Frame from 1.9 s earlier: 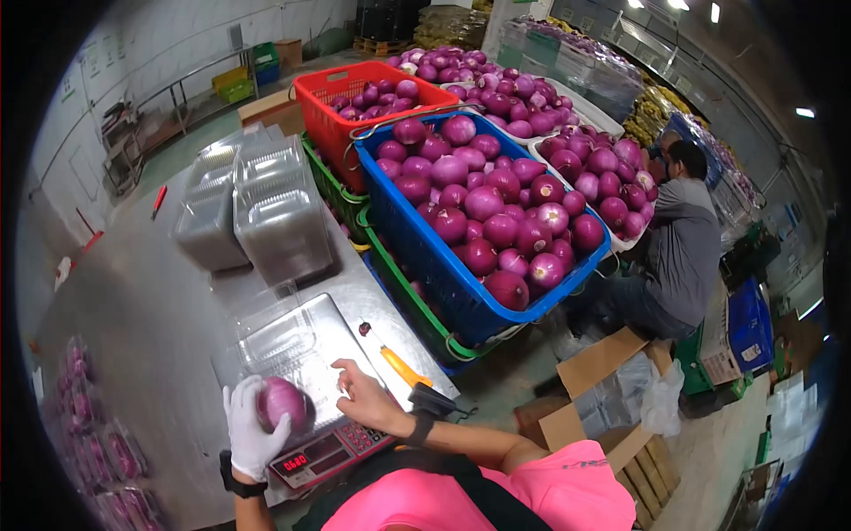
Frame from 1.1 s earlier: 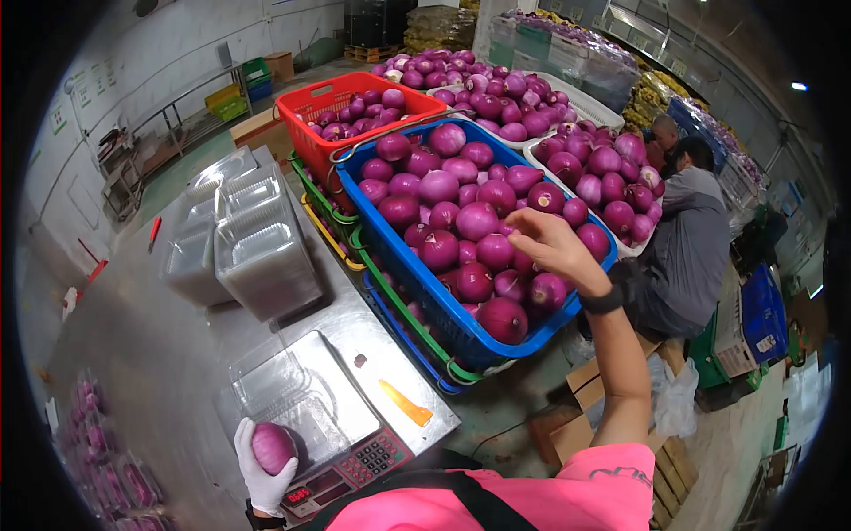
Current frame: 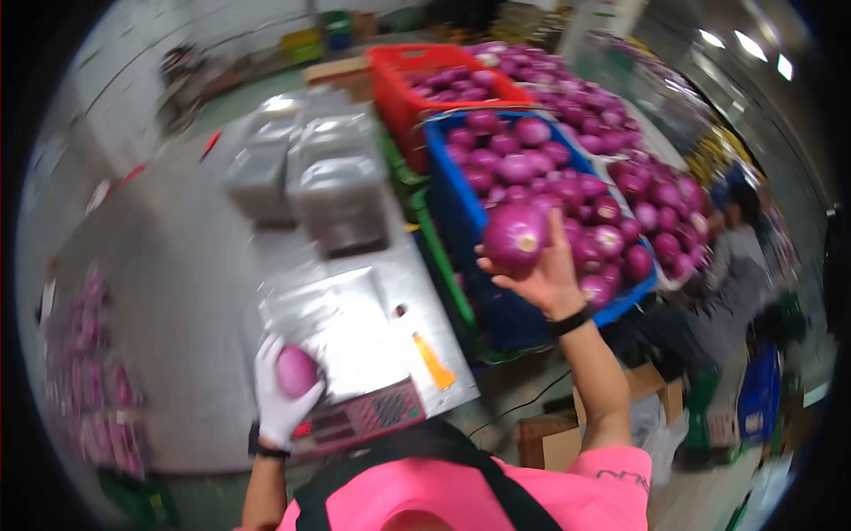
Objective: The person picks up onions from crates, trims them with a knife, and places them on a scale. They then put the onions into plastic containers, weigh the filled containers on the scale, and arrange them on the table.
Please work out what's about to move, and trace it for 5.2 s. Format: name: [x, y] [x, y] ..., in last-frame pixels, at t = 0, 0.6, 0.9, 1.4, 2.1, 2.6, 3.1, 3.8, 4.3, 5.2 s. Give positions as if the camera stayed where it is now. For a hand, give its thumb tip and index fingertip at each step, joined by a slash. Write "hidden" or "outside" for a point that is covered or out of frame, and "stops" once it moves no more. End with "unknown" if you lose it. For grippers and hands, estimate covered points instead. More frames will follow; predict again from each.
clear plastic clamshell container: [312, 339] [312, 339] [307, 344] [307, 352] [144, 447] [142, 440] stops
clear plastic clamshell container: hidden hidden hidden hidden hidden hidden hidden [250, 103] [305, 345] [292, 344]
light purple onion: [295, 372] [280, 379] [282, 378] [286, 376] [150, 461] hidden hidden hidden hidden hidden
dark purple onion: [515, 238] [326, 340] [330, 341] [332, 335] [144, 433] hidden hidden hidden hidden hidden
purple onion: [545, 211] [545, 211] [545, 211] [545, 211] [545, 211] [545, 211] [545, 211] [545, 211] [545, 211] [540, 241]
left hand: [316, 383]/[281, 341] [269, 370]/[243, 336] [217, 338]/[241, 319] [282, 409]/[299, 416] [163, 475]/[160, 465] [303, 176]/[305, 158] [332, 177]/[326, 180] [239, 137]/[245, 141] [326, 410]/[318, 390] [426, 371]/[437, 353]
right hand: [558, 209]/[494, 224] [329, 352]/[310, 309] [395, 323]/[385, 341] [366, 366]/[371, 379] [324, 379]/[322, 379] [435, 361]/[433, 350] [562, 345]/[559, 334] [574, 327]/[566, 325] [575, 227]/[584, 218] [576, 224]/[543, 218]

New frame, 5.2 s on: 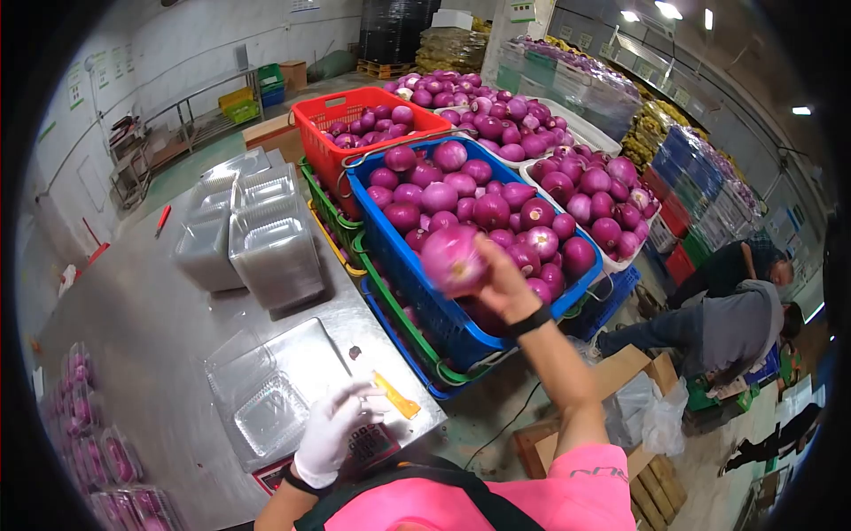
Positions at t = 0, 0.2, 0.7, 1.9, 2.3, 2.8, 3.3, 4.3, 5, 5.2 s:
clear plastic clamshell container: [263, 401] [263, 401] [263, 401] [263, 401] [263, 401] [263, 401] [263, 401] [263, 401] [250, 411] [188, 428]
purple onion: [455, 260] [370, 369] [288, 454] [314, 428] [321, 433] [247, 468] [215, 469] [255, 433] [246, 429] [177, 434]
light purple onion: hidden hidden hidden [462, 170] [478, 171] [417, 261] [334, 315] [270, 397] [264, 385] [203, 407]
left hand: [356, 398]/[369, 382] [316, 370]/[360, 356] [242, 454]/[278, 420] [275, 418]/[297, 400] [279, 434]/[306, 399] [206, 477]/[227, 440] [192, 495]/[192, 448] [167, 393]/[183, 379] [237, 465]/[251, 467] [163, 461]/[170, 462]
right hand: [478, 237]/[450, 239] [375, 401]/[362, 338] [510, 225]/[515, 222] [455, 180]/[475, 153] [485, 178]/[481, 164] [458, 233]/[394, 256] [358, 286]/[312, 315] [309, 383]/[314, 396] [289, 408]/[296, 420] [256, 423]/[253, 423]

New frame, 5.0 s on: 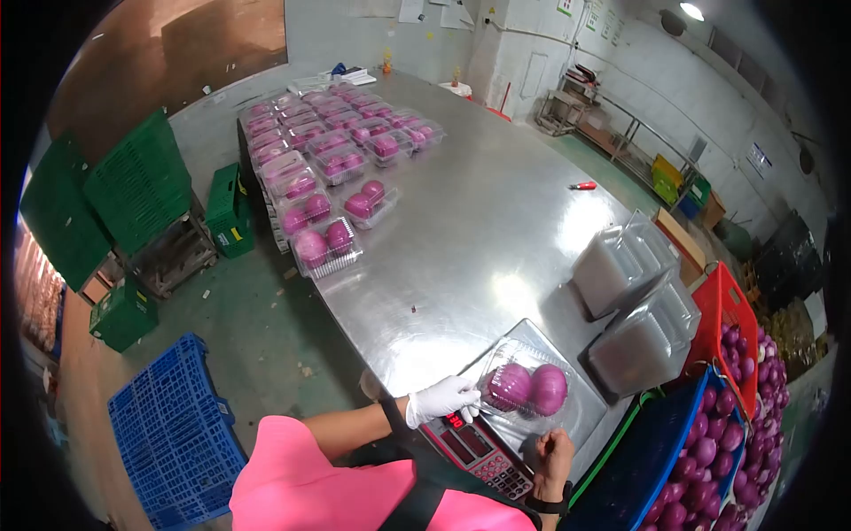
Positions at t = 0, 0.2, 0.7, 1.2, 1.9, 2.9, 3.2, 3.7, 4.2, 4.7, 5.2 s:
clear plastic clamshell container: [525, 385] [485, 321] [379, 207] stops
clear plastic clamshell container: hidden hidden hidden hidden [655, 292] [542, 391] stops
purple onion: [509, 386] [472, 307] [367, 209] hidden hidden hidden hidden hidden hidden hidden hidden
light purple onion: [548, 389] [507, 330] [391, 201] hidden hidden hidden hidden hidden hidden hidden hidden
light purple onion: [704, 452] [704, 452] [704, 452] [704, 452] [704, 452] [713, 489] [630, 482] [542, 449] [559, 454] [582, 469] [573, 468]
pointed purple onion: hidden hidden hidden hidden hidden hidden hidden hidden [720, 507] [729, 508] [740, 510]
left hand: [478, 390]/[477, 402] [441, 296]/[445, 306] [365, 216]/[372, 216] [656, 307]/[659, 310] [682, 306]/[675, 308] [609, 491]/[619, 479] [641, 467]/[638, 477] [551, 421]/[560, 430] [577, 435]/[586, 436] [607, 454]/[605, 456] [601, 470]/[595, 438]
right hand: [554, 432]/[544, 440] [548, 416]/[537, 407] [557, 438]/[543, 428] [586, 462]/[584, 453] [709, 480]/[711, 478] [735, 496]/[718, 478] [631, 506]/[660, 472] [725, 499]/[726, 497] [697, 463]/[698, 464] [702, 511]/[725, 496] [737, 513]/[748, 507]

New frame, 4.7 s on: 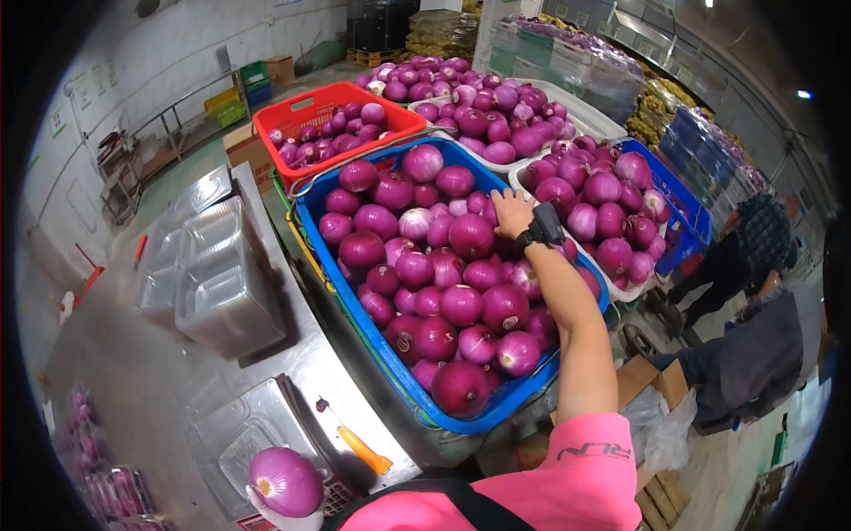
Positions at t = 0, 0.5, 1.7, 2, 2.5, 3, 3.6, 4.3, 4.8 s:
clear plastic clamshell container: [246, 446] [246, 446] [246, 446] [246, 446] [244, 456] [183, 496] [149, 491] stops
clear plastic clamshell container: hidden hidden hidden hidden hidden hidden hidden [202, 262] [235, 459]
light purple onion: [285, 482] [277, 494] [215, 481] [232, 481] [229, 478] [175, 505] [155, 501] stops
pointed purple onion: [504, 209] [508, 206] [223, 455] [238, 450] [231, 462] [186, 491] [143, 479] stops
left hand: [243, 486]/[274, 454] [257, 501]/[241, 472] [230, 506]/[191, 469] [175, 456]/[176, 438] [232, 512]/[228, 503] [174, 527]/[179, 527] [128, 416]/[135, 402] [175, 278]/[179, 282] [239, 519]/[235, 512]
right hand: [500, 230]/[496, 193] [505, 218]/[518, 182] [227, 473]/[216, 431] [254, 461]/[241, 427] [275, 472]/[286, 484] [235, 499]/[232, 495] [382, 429]/[382, 417] [460, 393]/[467, 385] [454, 390]/[459, 382]

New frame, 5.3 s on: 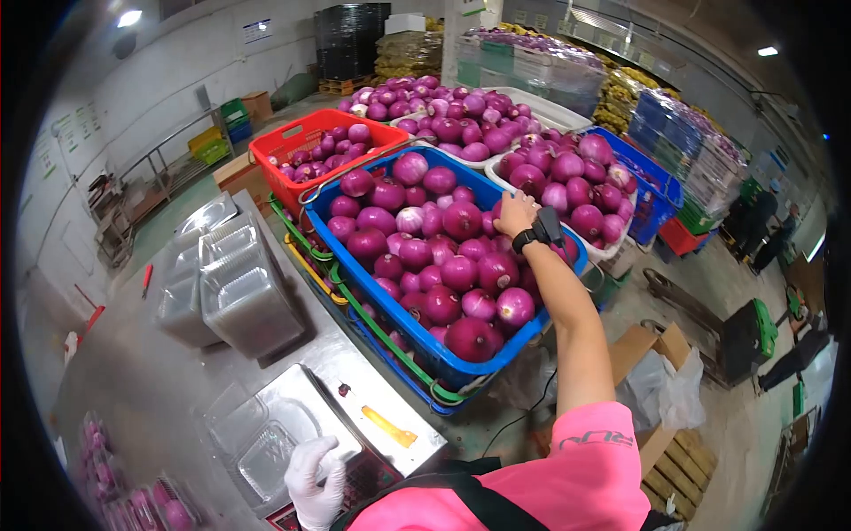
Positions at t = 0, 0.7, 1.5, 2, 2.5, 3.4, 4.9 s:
large dark purple onion: [508, 215] [501, 201] [416, 332] [352, 401] [342, 520] hidden hidden
left hand: [342, 462]/[331, 444] [379, 393]/[385, 387] [384, 405]/[347, 364] [363, 447]/[314, 398] outside/[317, 505] outside/[410, 519] [417, 320]/[421, 306]
right hand: [498, 220]/[509, 196] [519, 181]/[492, 186] [412, 310]/[366, 336] [351, 384]/[321, 411] [351, 505]/[364, 510] [477, 461]/[467, 443] [401, 200]/[388, 226]

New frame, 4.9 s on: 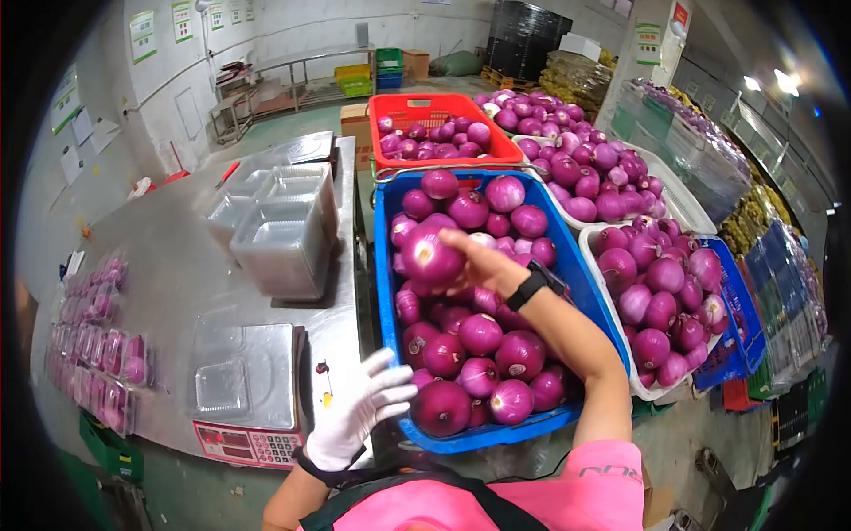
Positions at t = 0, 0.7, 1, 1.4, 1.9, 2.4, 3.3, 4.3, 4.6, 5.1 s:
clear plastic clamshell container: [219, 376] [219, 376] [219, 376] [219, 376] [219, 376] [219, 376] [203, 375] [108, 306] [92, 313] [92, 313]
dark purple onion: [433, 255] [387, 370] [386, 370] [373, 389] [173, 424] [156, 389] [168, 377] [100, 310] [92, 320] [92, 320]
dark purple onion: [440, 185] [440, 185] [436, 177] [447, 179] [307, 338] [185, 388] [189, 382] [108, 302] [90, 306] [90, 306]
metal crate handle: [452, 167] [445, 137] [453, 131] [453, 131] hidden hidden hidden hidden hidden hidden
left hand: [360, 375]/[390, 358] [356, 373]/[386, 355] [353, 370]/[383, 355] [342, 389]/[377, 364] [162, 440]/[185, 407] [188, 402]/[174, 359] [179, 400]/[189, 407] [109, 311]/[112, 306] [125, 349]/[118, 326] [140, 359]/[141, 335]
right hand: [441, 233]/[424, 252] [458, 129]/[457, 137] [422, 183]/[450, 169] [438, 195]/[461, 159] [343, 298]/[334, 296] [207, 399]/[192, 359] [229, 408]/[228, 417] [150, 370]/[153, 373] [145, 357]/[144, 359] [151, 364]/[150, 367]

